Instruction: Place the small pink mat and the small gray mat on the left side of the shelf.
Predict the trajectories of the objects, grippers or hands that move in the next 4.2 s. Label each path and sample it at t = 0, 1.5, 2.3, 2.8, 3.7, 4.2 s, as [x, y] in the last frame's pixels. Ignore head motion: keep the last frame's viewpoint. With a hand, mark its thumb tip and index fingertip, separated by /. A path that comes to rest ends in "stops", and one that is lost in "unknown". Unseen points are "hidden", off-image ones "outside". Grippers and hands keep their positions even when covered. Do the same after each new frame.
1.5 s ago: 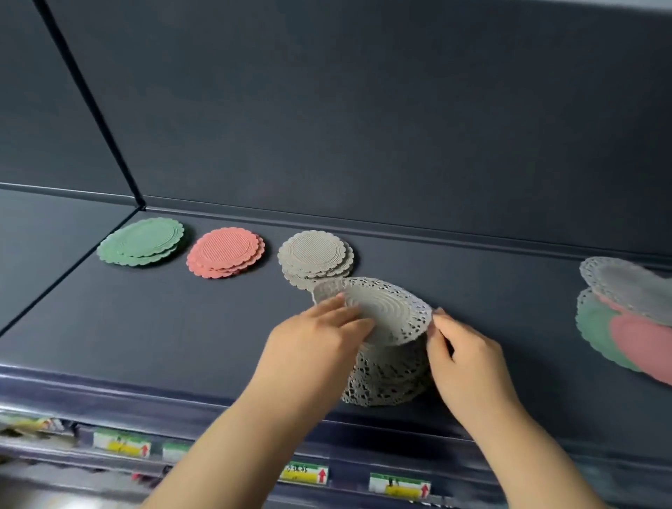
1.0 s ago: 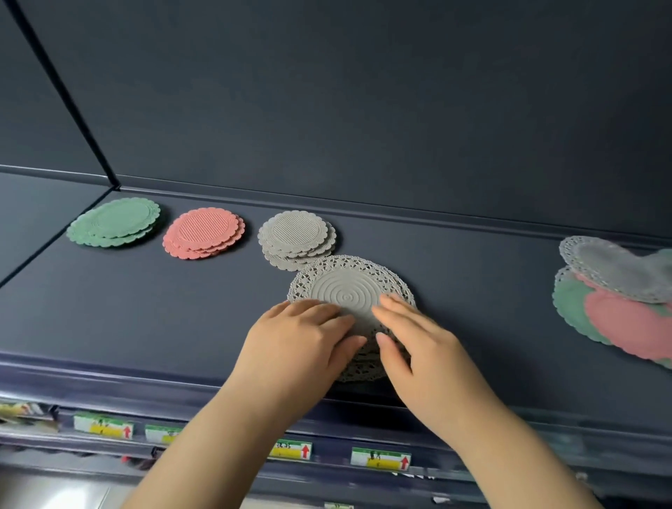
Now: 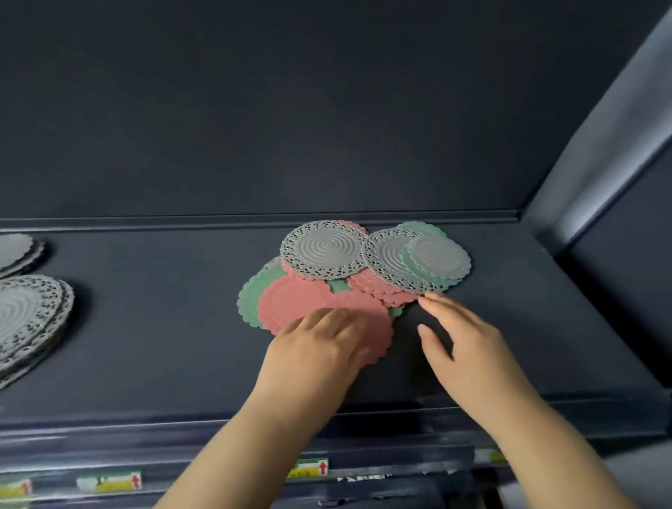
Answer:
small pink mat: [359, 325] [341, 323] outside outside outside outside
small gray mat: [438, 256] [395, 278] outside outside outside outside
left hand: [361, 361]/[357, 342] [316, 358]/[341, 332] outside outside outside outside
right hand: [418, 329]/[413, 293] [403, 288]/[397, 292] outside outside outside outside

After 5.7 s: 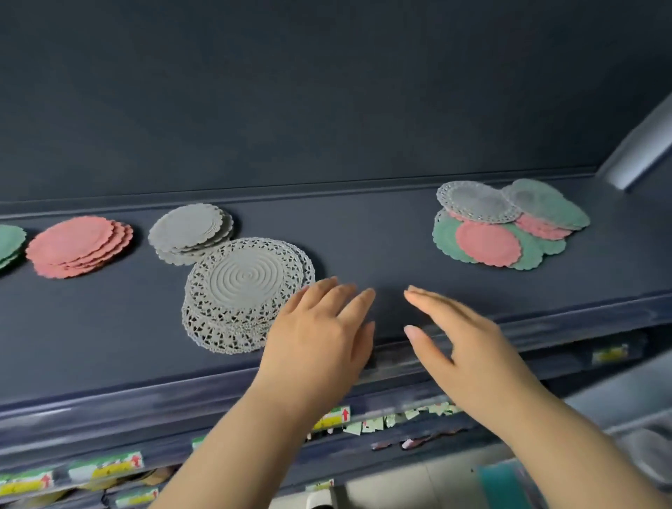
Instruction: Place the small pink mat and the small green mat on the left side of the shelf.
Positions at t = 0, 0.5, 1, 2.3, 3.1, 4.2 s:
small pink mat: [488, 244] [488, 244] [488, 244] [491, 239] [314, 305] [88, 264]
small green mat: [562, 213] [562, 213] [562, 213] [563, 215] [370, 272] [138, 209]
left hand: [364, 322]/[363, 297] [420, 274]/[422, 251] [509, 237]/[485, 210] [514, 255]/[519, 230] [342, 318]/[325, 307] [85, 265]/[96, 261]
right hand: [405, 328]/[397, 286] [479, 269]/[475, 243] [560, 220]/[552, 199] [585, 234]/[563, 224] [409, 299]/[395, 263] [195, 218]/[145, 191]

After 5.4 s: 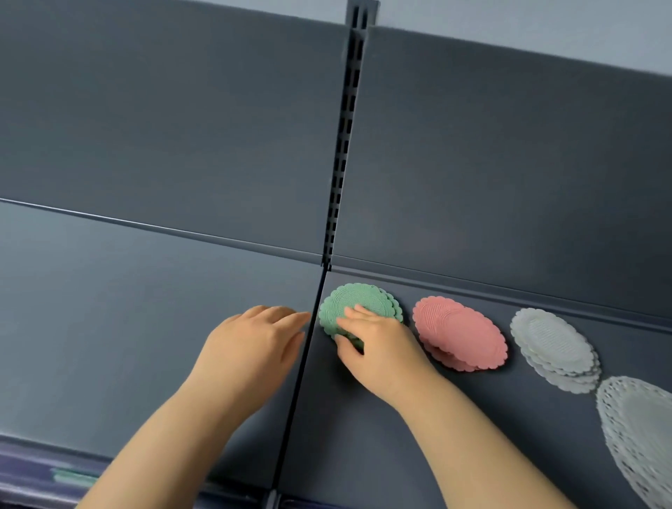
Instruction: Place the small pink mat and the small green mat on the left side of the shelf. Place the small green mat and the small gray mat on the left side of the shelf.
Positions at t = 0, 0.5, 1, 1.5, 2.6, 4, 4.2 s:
left hand: [293, 342]/[305, 325] [365, 371]/[375, 349] outside outside outside outside outside
right hand: [337, 334]/[332, 315] [388, 368]/[379, 331] outside outside outside outside outside

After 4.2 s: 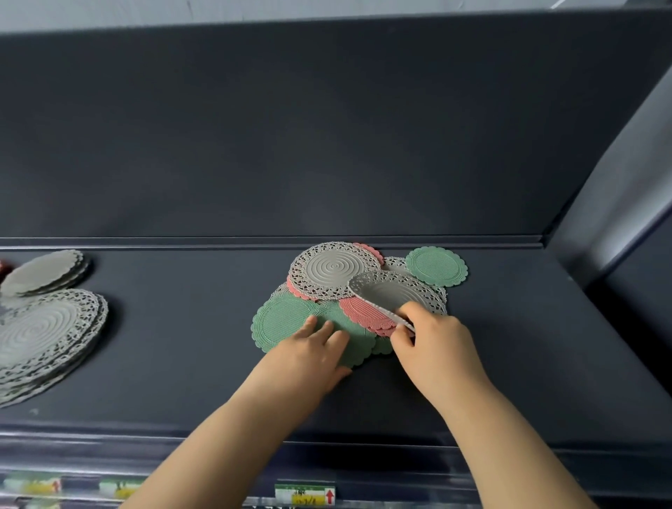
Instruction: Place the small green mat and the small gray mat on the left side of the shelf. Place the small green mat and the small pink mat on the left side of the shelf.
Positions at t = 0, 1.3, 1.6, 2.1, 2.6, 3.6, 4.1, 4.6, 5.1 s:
small green mat: [342, 334] outside outside outside outside outside stops
large gray lace mat: [397, 297] [19, 314] [10, 329] [12, 333] [21, 338] stops
left hand: [345, 364]/[336, 326] outside outside outside outside outside outside [20, 454]/[71, 432] [112, 370]/[152, 356]
right hand: [401, 321]/[398, 319] [10, 343]/outside outside outside outside outside outside [77, 483]/[104, 446] [189, 388]/[198, 357]

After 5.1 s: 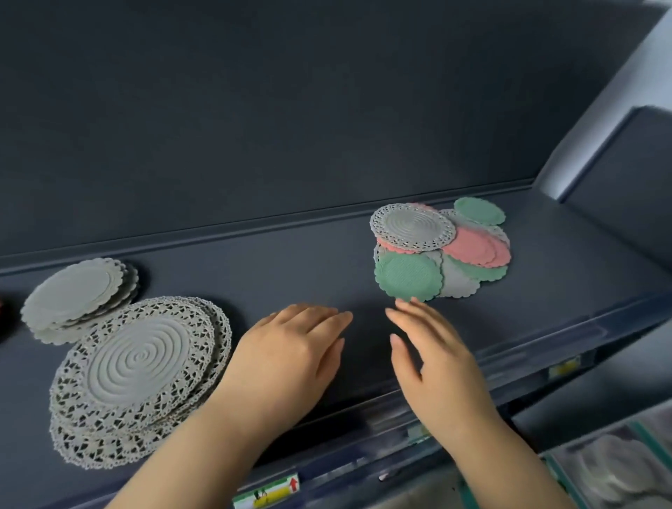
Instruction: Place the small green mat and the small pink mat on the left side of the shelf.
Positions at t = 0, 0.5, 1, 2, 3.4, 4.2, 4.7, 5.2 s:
small green mat: [408, 276] [408, 276] [411, 274] [404, 279] [81, 377] outside outside outside
small pink mat: [468, 246] [468, 246] [474, 243] [496, 251] [134, 344] outside outside outside
left hand: [338, 340]/[346, 323] [423, 311]/[427, 292] [444, 323]/[445, 302] [428, 296]/[423, 295] [52, 436]/[44, 396] outside outside outside
right hand: [395, 340]/[389, 311] [495, 267]/[481, 249] [481, 246]/[473, 249] [511, 290]/[512, 283] [136, 370]/[114, 331] outside outside outside

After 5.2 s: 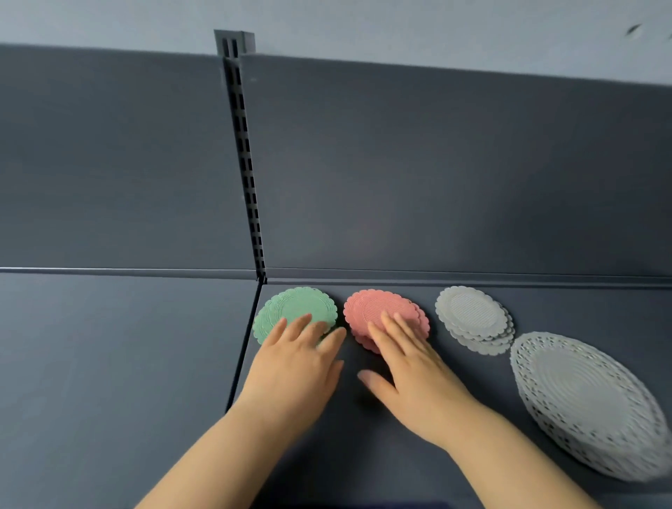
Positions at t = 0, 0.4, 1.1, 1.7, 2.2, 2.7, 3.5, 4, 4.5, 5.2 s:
small green mat: outside outside outside outside outside outside outside outside [565, 367] [511, 325]
small pink mat: hidden hidden outside outside outside outside outside outside [666, 347] [582, 306]
left hand: [336, 371]/[339, 332] [488, 474]/[491, 427] outside outside outside outside outside outside [571, 396]/[573, 372] [521, 342]/[509, 325]
right hand: [360, 367]/[369, 312] [532, 464]/[527, 378] outside outside outside outside outside outside outside/[652, 327] [598, 297]/[567, 280]

